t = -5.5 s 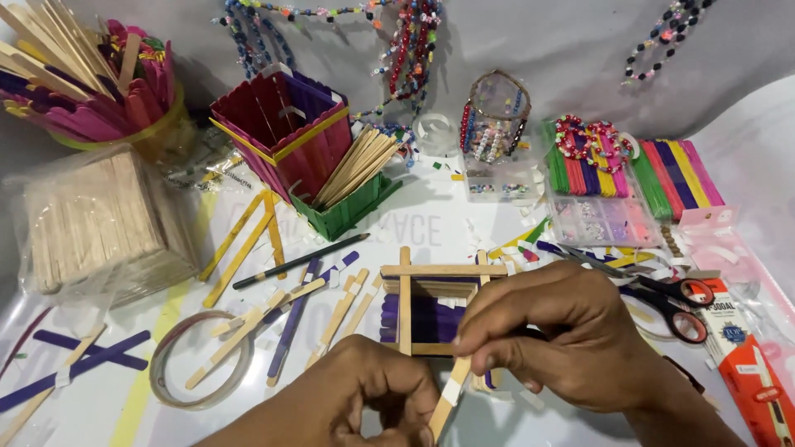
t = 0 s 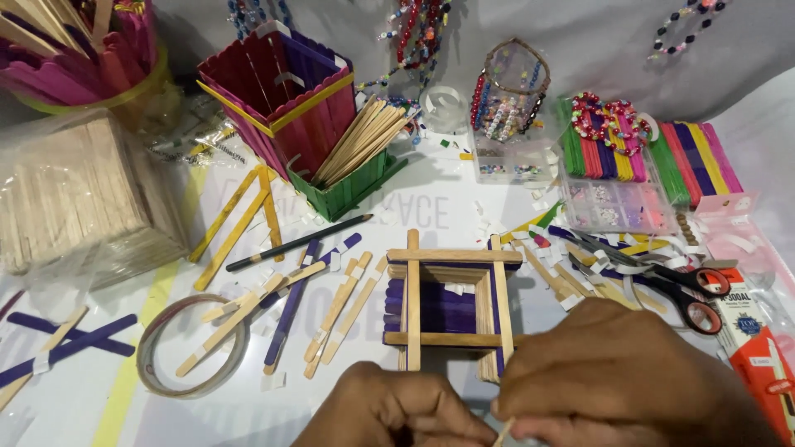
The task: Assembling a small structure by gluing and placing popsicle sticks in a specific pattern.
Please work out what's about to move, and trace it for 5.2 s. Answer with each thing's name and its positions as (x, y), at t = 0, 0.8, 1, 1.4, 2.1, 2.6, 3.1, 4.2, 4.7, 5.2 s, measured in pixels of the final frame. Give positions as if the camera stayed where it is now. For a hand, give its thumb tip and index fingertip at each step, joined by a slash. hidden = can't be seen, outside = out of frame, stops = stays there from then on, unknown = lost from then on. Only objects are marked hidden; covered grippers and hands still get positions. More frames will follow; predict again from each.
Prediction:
plain wooden popsicle stick with white tape tabs: (501, 438) (491, 441) outside (490, 446) (470, 427) (475, 431) (464, 433) (454, 428) (453, 419) (447, 405)
left hand: outside/(481, 444) outside/(481, 445) outside/(482, 444) outside (466, 430)/outside (467, 436)/(469, 444) outside (445, 433)/(457, 438) (438, 427)/(463, 407) (429, 413)/(437, 421)
right hand: (521, 429)/(501, 410) (513, 432)/(500, 405) outside/(502, 420) (509, 443)/(493, 416) (471, 423)/(463, 393) (479, 414)/(473, 389) (457, 442)/(460, 416) (465, 444)/(458, 411) (494, 434)/(460, 400) (463, 426)/(446, 388)

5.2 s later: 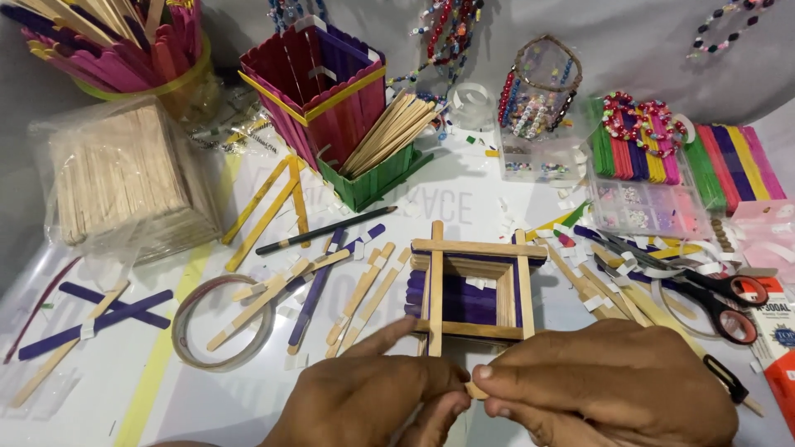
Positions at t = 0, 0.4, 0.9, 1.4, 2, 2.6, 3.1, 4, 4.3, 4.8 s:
plain wooden popsicle stick with white tape tabs: (472, 391) (479, 394) (476, 385) (477, 410) (469, 429) (477, 383) (476, 409) (474, 430) (468, 413) (459, 420)
left hand: (453, 399)/(459, 408) (486, 423)/(472, 378) (470, 398)/(469, 377) (460, 412)/(458, 422) (465, 401)/(462, 426) (455, 396)/(453, 396) (454, 420)/(452, 428) (459, 419)/(456, 430) (448, 404)/(448, 417) (465, 389)/(464, 398)
right hand: (489, 409)/(475, 371) (484, 394)/(488, 368) (473, 389)/(480, 367) (485, 407)/(480, 369) (499, 393)/(497, 367) (498, 370)/(490, 352) (487, 390)/(480, 363) (495, 392)/(485, 367) (491, 392)/(488, 367) (507, 391)/(503, 364)

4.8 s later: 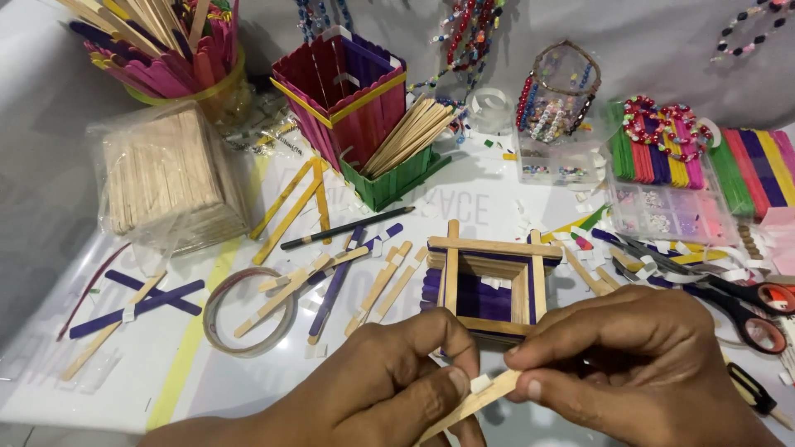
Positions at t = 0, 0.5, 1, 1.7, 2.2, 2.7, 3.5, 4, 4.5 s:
plain wooden popsicle stick with white tape tabs: (467, 406) (473, 392) (482, 386) (486, 407) (471, 411) (486, 402) (499, 358) (496, 348) (494, 353)
left hand: (473, 374)/(473, 385) (471, 371)/(470, 382) (471, 372)/(472, 376) (481, 410)/(476, 422) (491, 429)/(484, 406) (479, 430)/(487, 419) (500, 391)/(511, 368) (500, 375)/(493, 343) (498, 384)/(506, 348)
right hand: (516, 382)/(512, 356) (513, 373)/(510, 350) (510, 367)/(506, 353) (501, 381)/(499, 376) (525, 407)/(515, 401) outside/(523, 382) (519, 347)/(519, 286) (499, 352)/(506, 358) (511, 347)/(518, 340)

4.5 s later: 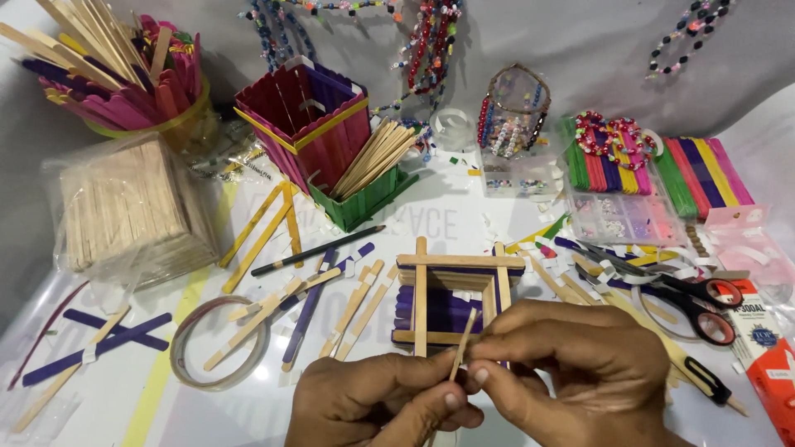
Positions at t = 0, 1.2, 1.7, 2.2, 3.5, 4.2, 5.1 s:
plain wooden popsicle stick with white tape tabs: (455, 369) (466, 373) (466, 372) (463, 374) (472, 376) (478, 379) (454, 373)
left hand: (461, 399)/(467, 363) (466, 410)/(480, 395) (472, 407)/(481, 380) (460, 404)/(474, 360) (470, 386)/(455, 365) (477, 404)/(468, 366) (453, 390)/(468, 397)
right hand: (469, 362)/(475, 355) (477, 360)/(485, 374) (464, 371)/(476, 373) (474, 362)/(482, 367) (475, 391)/(470, 372) (485, 402)/(481, 381) (457, 355)/(480, 349)

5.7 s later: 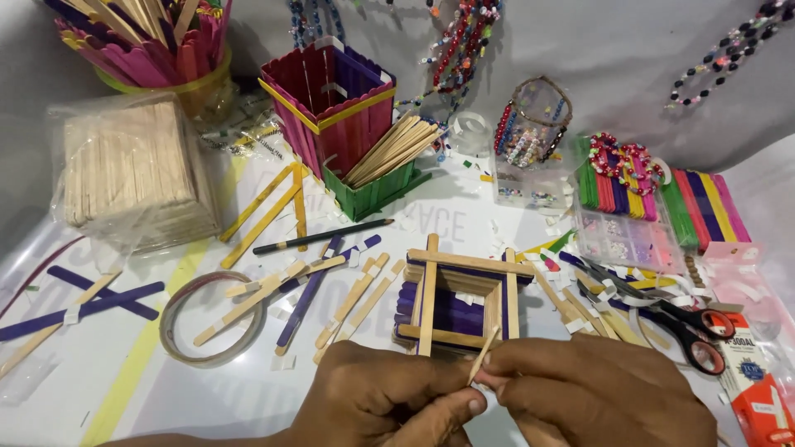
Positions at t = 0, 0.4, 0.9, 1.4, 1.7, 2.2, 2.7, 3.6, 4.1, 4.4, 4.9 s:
plain wooden popsicle stick with white tape tabs: (476, 369) (468, 364) (472, 359) (479, 364) (480, 369) (489, 390) (496, 386) (496, 383) (452, 360) (452, 351) (441, 355)
left hand: (478, 402)/(493, 387) (470, 399)/(486, 370) (479, 394)/(488, 390) (482, 399)/(491, 389) (483, 406)/(489, 404) (489, 430)/(494, 427) (491, 422)/(494, 419) (481, 409)/(484, 413) (457, 351)/(443, 344) (455, 343)/(424, 341) (460, 379)/(454, 357)
right hand: (504, 395)/(486, 384) (489, 395)/(474, 381) (473, 357)/(494, 361) (494, 345)/(496, 350) (499, 375)/(493, 357) (491, 385)/(511, 387) (512, 383)/(521, 383) (511, 359)/(505, 354) (641, 263)/(623, 244) (599, 280)/(603, 250) outside

